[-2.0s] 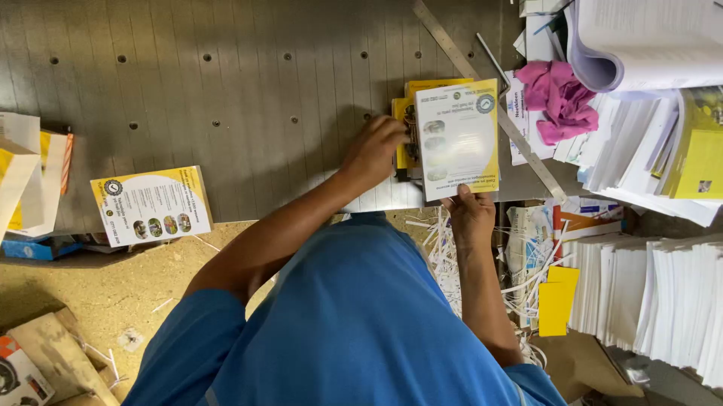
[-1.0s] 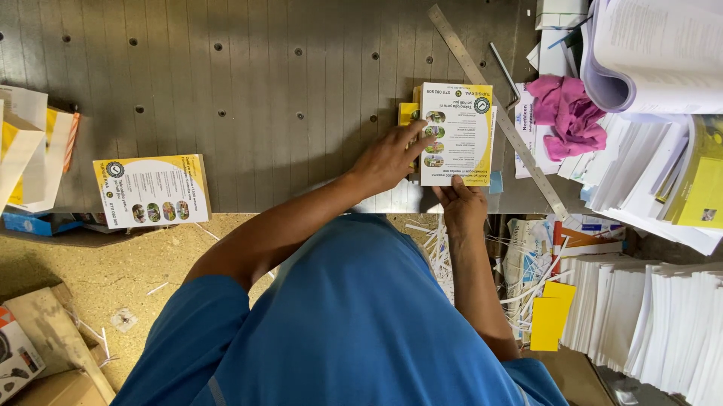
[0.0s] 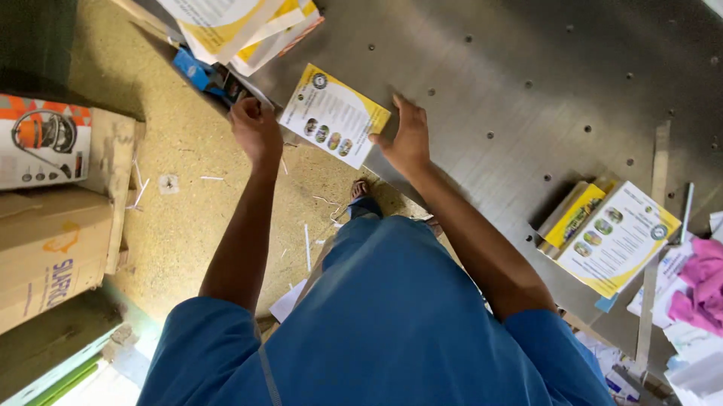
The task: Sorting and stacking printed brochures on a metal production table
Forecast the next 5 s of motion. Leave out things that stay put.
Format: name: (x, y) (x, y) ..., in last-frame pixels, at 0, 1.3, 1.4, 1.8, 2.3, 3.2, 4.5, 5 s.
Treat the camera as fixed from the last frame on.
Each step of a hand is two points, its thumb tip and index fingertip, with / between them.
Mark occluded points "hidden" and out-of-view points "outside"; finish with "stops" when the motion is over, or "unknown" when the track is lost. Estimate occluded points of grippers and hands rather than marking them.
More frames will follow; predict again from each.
yellow and white brochure stack: (334, 115) (396, 140) (396, 139) (448, 164) (628, 243) (624, 240) hidden hidden
left hand: (266, 105)/(253, 103) (364, 138)/(359, 125) (363, 138)/(358, 123) (412, 161)/(410, 147) (584, 220)/(573, 201) (582, 213)/(572, 199) (157, 146)/(162, 143) (33, 39)/(45, 37)
right hand: (372, 138)/(395, 94) (418, 150)/(427, 141) (418, 154)/(424, 142) (488, 185)/(497, 173) (664, 269)/(668, 265) (686, 272)/(700, 271) (108, 127)/(110, 132) outside

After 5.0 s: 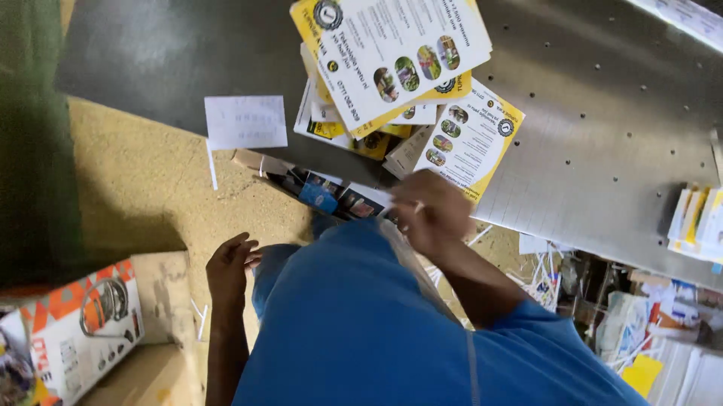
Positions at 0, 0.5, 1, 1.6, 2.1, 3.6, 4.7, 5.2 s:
yellow and white brochure stack: (393, 51) (393, 51) (427, 56) (426, 62) hidden (160, 38) (223, 55) (234, 30)
left hand: (248, 243)/(247, 235) (103, 172)/(111, 164) (51, 65)/(78, 55) outside/(156, 3) outside outside outside outside
right hand: (392, 207)/(392, 203) (480, 197)/(491, 200) (294, 34)/(306, 16) outside unknown

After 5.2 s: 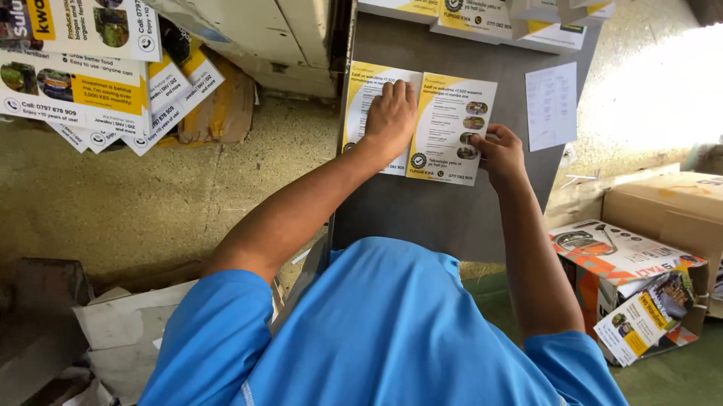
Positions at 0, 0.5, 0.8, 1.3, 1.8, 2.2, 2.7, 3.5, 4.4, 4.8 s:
thin yellow and white brochure stack: hidden hidden hidden hidden hidden (445, 125) (460, 134) (464, 138) stops
left hand: (397, 115)/(408, 82) (396, 79)/(407, 63) (400, 95)/(407, 70) (397, 112)/(406, 101) (395, 122)/(403, 121) (418, 126)/(403, 109) (413, 126)/(401, 111) (416, 132)/(404, 114) (404, 126)/(406, 114) (402, 108)/(400, 109)
right hand: (470, 137)/(477, 132) (468, 138)/(474, 131) (466, 142)/(474, 135) (470, 143)/(487, 136) (417, 129)/(441, 129) (437, 139)/(454, 121) (455, 139)/(458, 140) (454, 140)/(458, 139) (456, 140)/(461, 142) (456, 139)/(463, 144)

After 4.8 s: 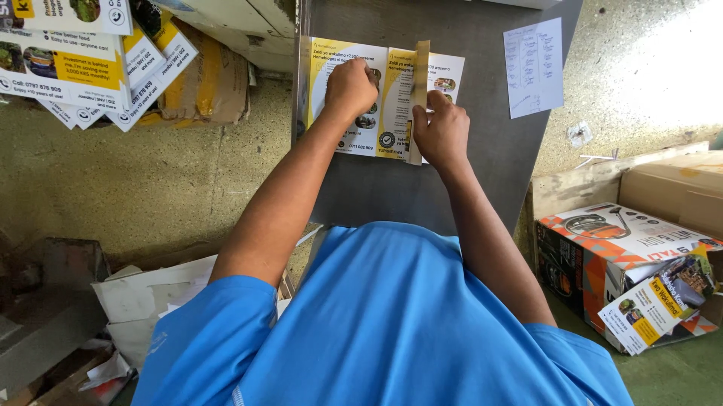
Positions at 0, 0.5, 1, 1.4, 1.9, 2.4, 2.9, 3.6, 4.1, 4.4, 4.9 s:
yellow and white brochure stack: (421, 106) (422, 106) (420, 106) (419, 107) (420, 108) (420, 110) (420, 111) (398, 200) (382, 236) (387, 222) (381, 199)
thin yellow and white brochure stack: (419, 101) (420, 101) (418, 101) (417, 101) (426, 112) (509, 176) (506, 165) stops
left hand: (370, 78)/(369, 80) (383, 71)/(367, 83) (384, 102)/(373, 86) (378, 88)/(376, 83) (412, 108)/(400, 105) (468, 157)/(472, 143) (429, 161)/(427, 148) (393, 235)/(379, 227) (359, 261)/(357, 247) (355, 242)/(357, 232) (365, 216)/(354, 209)
right hand: (420, 108)/(428, 113) (421, 108)/(429, 112) (418, 109)/(425, 109) (415, 109)/(423, 106) (455, 119)/(472, 100) (520, 183)/(524, 181) (471, 92)/(483, 62) (417, 189)/(415, 142) (402, 228)/(408, 212) (415, 217)/(418, 201) (420, 204)/(417, 192)

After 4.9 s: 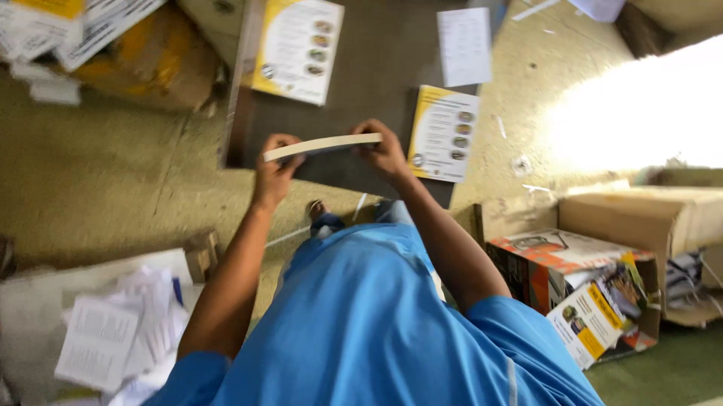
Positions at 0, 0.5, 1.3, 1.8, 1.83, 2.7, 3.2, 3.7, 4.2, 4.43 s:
yellow and white brochure stack: (322, 144) (486, 167) (619, 18) outside outside outside outside outside outside outside
left hand: (305, 158)/(293, 148) (469, 162)/(464, 155) outside outside outside outside outside outside outside outside
right hand: (360, 151)/(357, 137) (536, 161)/(547, 155) outside/(680, 7) outside outside outside outside outside outside outside

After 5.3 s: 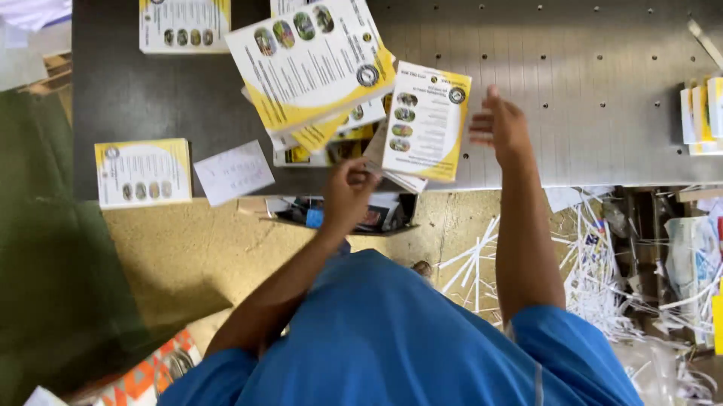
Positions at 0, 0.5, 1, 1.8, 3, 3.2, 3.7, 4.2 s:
yellow and white brochure stack: (427, 121) (428, 128) (431, 166) (306, 31) (307, 53) stops
yellow and white brochure stack with photo: hidden hidden (403, 133) (403, 133) (403, 133) (420, 142) (475, 113) (478, 157)
left hand: (378, 179)/(365, 167) (394, 177)/(364, 146) (397, 197)/(387, 190) (232, 12)/(241, 29) (381, 192)/(393, 182) (415, 195)/(429, 165) (453, 130)/(466, 108) (512, 24)/outside
right hand: (487, 97)/(479, 113) (450, 169)/(447, 170) (462, 170)/(455, 171) (376, 57)/(379, 58) (424, 187)/(421, 188) (436, 201)/(433, 203) (449, 168)/(504, 156) (503, 185)/(508, 139)

